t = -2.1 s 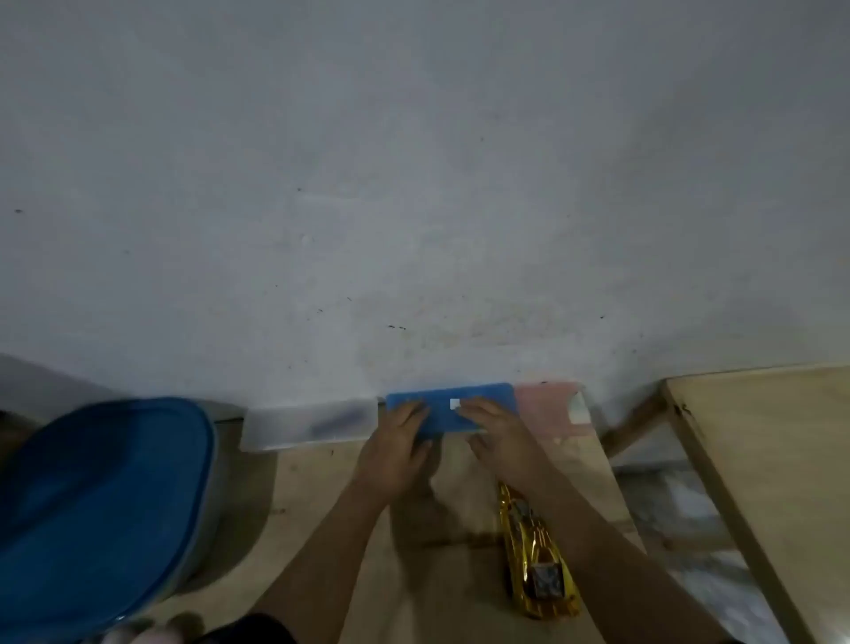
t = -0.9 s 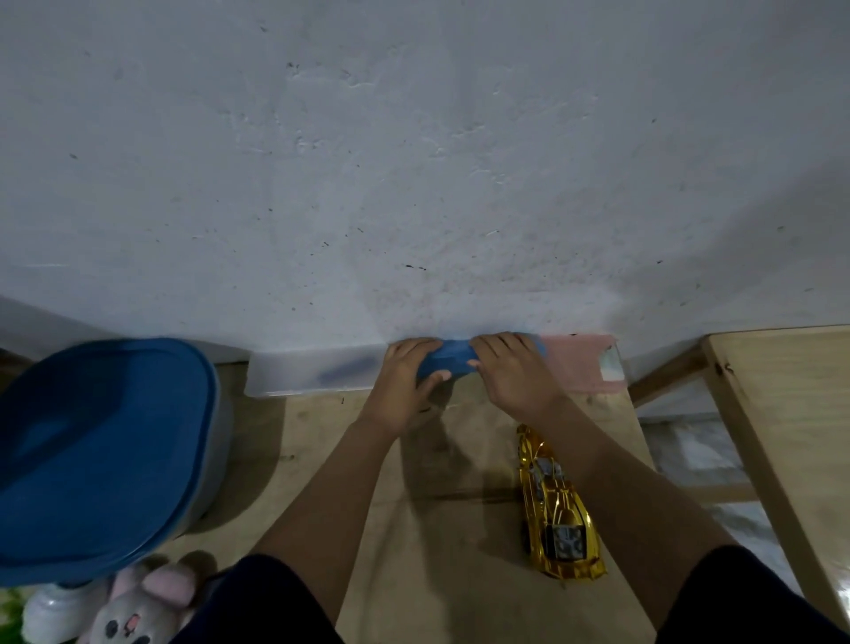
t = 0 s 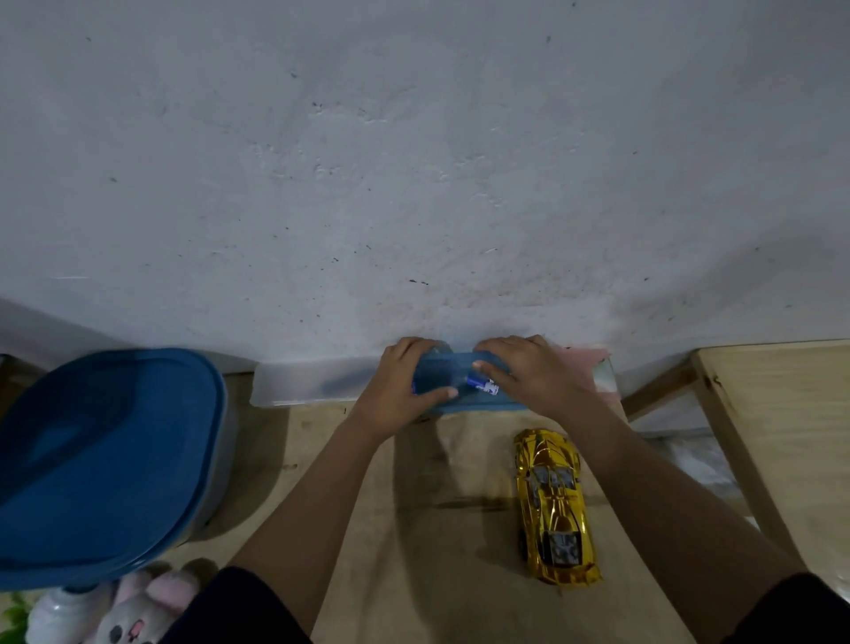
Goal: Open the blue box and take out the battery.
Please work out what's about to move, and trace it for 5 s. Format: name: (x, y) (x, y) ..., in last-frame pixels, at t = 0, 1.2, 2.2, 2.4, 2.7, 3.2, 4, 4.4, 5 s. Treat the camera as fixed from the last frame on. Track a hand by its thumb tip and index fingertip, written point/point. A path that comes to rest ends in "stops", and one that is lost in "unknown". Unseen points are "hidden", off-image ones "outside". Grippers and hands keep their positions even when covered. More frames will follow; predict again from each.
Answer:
blue plastic box: (462, 380) (480, 375) (479, 372) (480, 371) (474, 374) (466, 371) stops
bunch of blue and white batteries: (481, 385) (416, 397) (424, 388) (438, 391) (442, 434) (442, 411) stops
left hand: (453, 384)/(439, 344) (421, 348)/(427, 343) (420, 346)/(428, 337) (420, 345)/(425, 338) (420, 349)/(424, 339) (420, 381)/(423, 365) (381, 394)/(374, 361) (316, 412)/(251, 386) (289, 392)/(241, 383)
right hand: (477, 358)/(474, 343) (404, 405)/(420, 376) (402, 388)/(421, 392) (416, 389)/(431, 392) (435, 441)/(440, 423) (455, 391)/(456, 374) (445, 372)/(451, 379) (341, 409)/(327, 378) (334, 395)/(337, 374)

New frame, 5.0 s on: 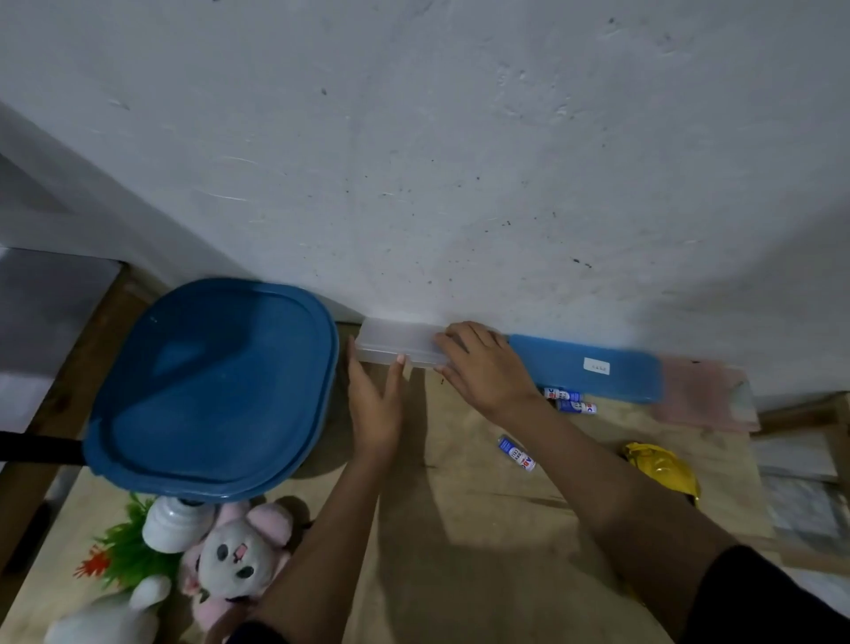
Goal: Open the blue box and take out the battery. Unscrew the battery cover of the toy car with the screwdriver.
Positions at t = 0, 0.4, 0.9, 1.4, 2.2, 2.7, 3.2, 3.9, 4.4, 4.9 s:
clear plastic box: (418, 344) (419, 342) (419, 342) (421, 341) (420, 358) (430, 349) (430, 348) (435, 353) stops
black-handled screwdriver: hidden hidden hidden hidden (433, 363) (433, 363) (432, 368) (557, 380) (814, 604) (773, 627)
gold toy car: (664, 475) (664, 475) (664, 475) (664, 475) (664, 475) (664, 475) (664, 475) (664, 475) (672, 516) (667, 520)
left hand: (402, 354)/(351, 334) (394, 354)/(359, 335) (394, 349)/(361, 331) (396, 348)/(362, 330) (398, 371)/(355, 348) (401, 382)/(358, 358) (400, 382)/(359, 360) (415, 379)/(378, 344) (767, 634)/(707, 496) (717, 636)/(699, 500)
right hand: (442, 365)/(444, 343) (439, 356)/(445, 340) (442, 347)/(445, 339) (430, 343)/(448, 338) (443, 328)/(435, 320) (466, 360)/(455, 346) (460, 370)/(449, 357) (554, 399)/(557, 381) (772, 595)/(775, 589) (742, 632)/(742, 611)

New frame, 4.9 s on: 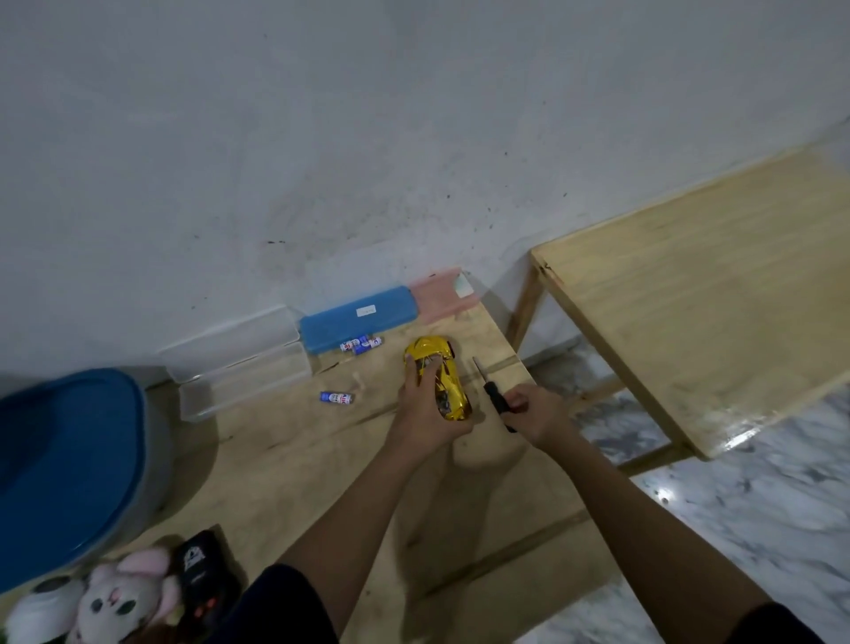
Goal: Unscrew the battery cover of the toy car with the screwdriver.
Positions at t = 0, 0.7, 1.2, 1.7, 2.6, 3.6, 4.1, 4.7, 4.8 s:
black-handled screwdriver: (494, 394) (482, 411) (466, 433) (466, 433) (466, 433) (383, 303) (234, 279) (226, 277) (211, 273)
gold toy car: (440, 378) (342, 346) (322, 346) (320, 340) (353, 324) (313, 326) (265, 321) (265, 314) (265, 313)
black battery cover: hidden hidden (328, 350) (314, 350) (350, 331) (311, 330) (261, 326) stops
left hand: (478, 422)/(438, 351) (361, 391)/(316, 329) (340, 392)/(282, 313) (338, 380)/(269, 297) (362, 375)/(335, 305) (328, 369)/(292, 311) (283, 364)/(241, 308) (286, 357)/(245, 297) (283, 359)/(244, 301)
right hand: (506, 415)/(507, 405) (341, 298)/(326, 311) (296, 306)/(305, 282) (305, 275)/(296, 265) (340, 259)/(337, 248) (408, 318)/(407, 311) (322, 288)/(316, 280) (315, 280)/(312, 272) (304, 277)/(299, 263)

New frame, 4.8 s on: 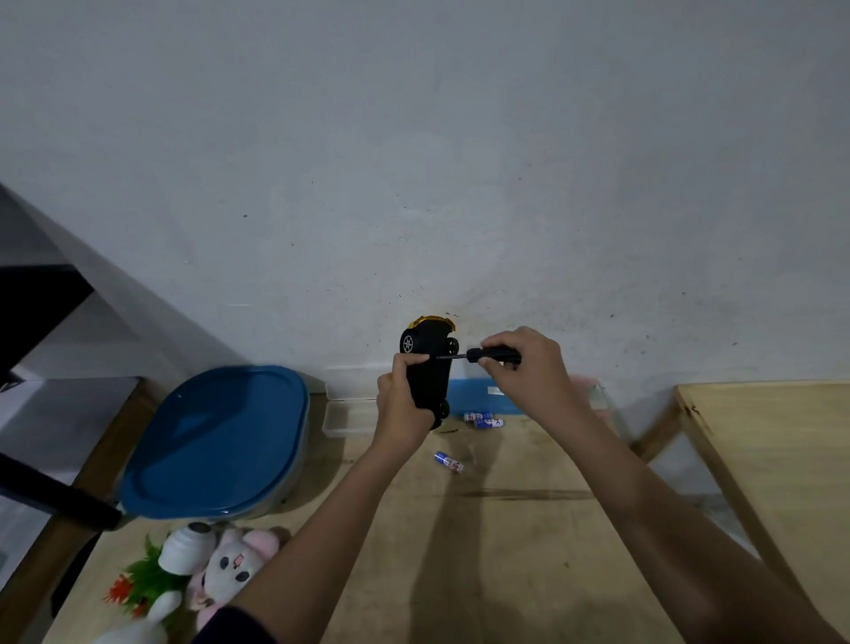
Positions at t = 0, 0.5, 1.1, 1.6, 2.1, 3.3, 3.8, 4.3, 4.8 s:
black-handled screwdriver: (479, 355) (466, 346) (455, 341) (455, 340) (442, 343) (563, 524) (569, 530) (574, 535) (574, 535)
gold toy car: (429, 370) (426, 372) (424, 371) (419, 372) (416, 372) (397, 467) (373, 480) (360, 463) (366, 459)
black battery cover: (432, 378) (427, 377) (426, 376) (420, 376) (417, 377) (401, 481) (372, 492) (354, 476) (357, 463)
left hand: (432, 415)/(424, 358) (423, 412)/(422, 357) (425, 411)/(417, 356) (421, 412)/(412, 357) (416, 414)/(406, 357) (405, 509)/(392, 445) (370, 523)/(365, 457) (360, 509)/(353, 449) (362, 503)/(355, 427)
right hand: (482, 356)/(480, 342) (453, 329)/(462, 324) (476, 348)/(459, 337) (443, 322)/(459, 324) (449, 322)/(456, 327) (568, 543)/(572, 539) (506, 496)/(502, 479) (378, 452)/(377, 442) (385, 442)/(382, 447)

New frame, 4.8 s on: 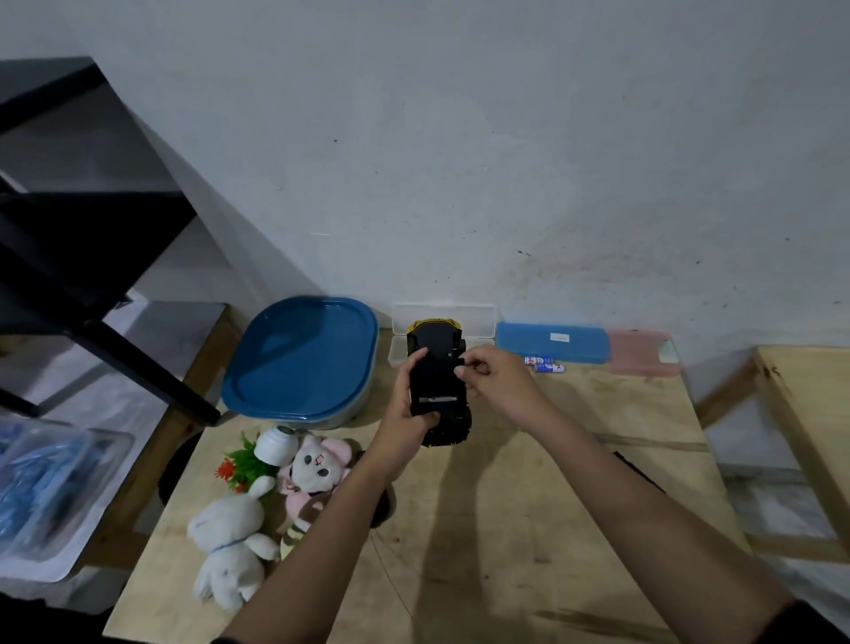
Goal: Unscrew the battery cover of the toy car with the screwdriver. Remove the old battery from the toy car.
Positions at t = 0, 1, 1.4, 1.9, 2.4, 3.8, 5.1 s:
gold toy car: (438, 381) (401, 414) (405, 417) (432, 410) (445, 395) (449, 376) (445, 367)
black battery cover: (438, 377) (547, 470) (546, 471) (539, 497) stops
white and blue battery: hidden (397, 405) (401, 406) (428, 398) (443, 385) (448, 367) (449, 360)
blue and white battery: hidden (401, 416) (404, 418) (432, 410) (448, 397) (452, 380) (445, 373)
left hand: (433, 420)/(430, 350) (408, 450)/(383, 382) (415, 452)/(386, 384) (449, 445)/(412, 374) (466, 439)/(427, 361) (468, 421)/(436, 340) (466, 410)/(428, 329)
right hand: (457, 366)/(454, 371) (561, 469)/(566, 469) (561, 476)/(565, 463) (489, 392)/(480, 389) (475, 367)/(460, 370) (481, 350)/(470, 353) (456, 360)/(465, 349)

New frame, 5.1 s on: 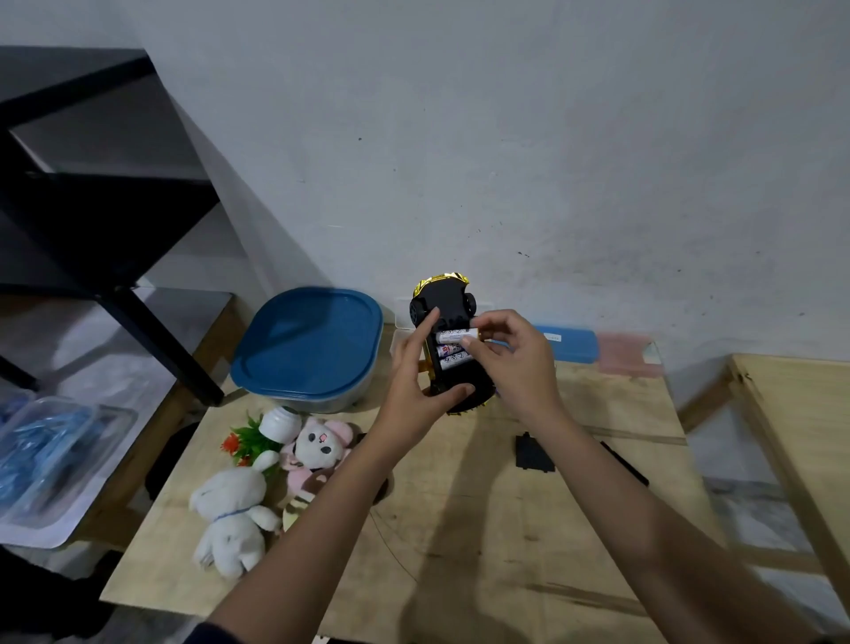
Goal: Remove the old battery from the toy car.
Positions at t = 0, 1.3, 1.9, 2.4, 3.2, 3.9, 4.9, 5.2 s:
gold toy car: (452, 344) (467, 343) (475, 343) (468, 337) (462, 333) (454, 309) stops
white and blue battery: (457, 336) hidden hidden hidden (523, 316) (519, 328) (530, 328) (531, 333)
blue and white battery: (452, 349) (475, 347) (484, 349) (473, 338) (529, 335) (523, 333) (533, 332) (532, 337)
left hand: (469, 385)/(438, 309) (478, 398)/(457, 307) (487, 408)/(469, 311) (478, 395)/(456, 296) (469, 390)/(444, 294) (478, 369)/(436, 281) (487, 368)/(443, 278) (488, 373)/(448, 281)
right hand: (462, 337)/(471, 326) (456, 350)/(473, 290) (469, 351)/(484, 297) (461, 342)/(470, 331) (528, 304)/(508, 297) (496, 312)/(481, 313) (503, 307)/(492, 312) (505, 311)/(492, 317)

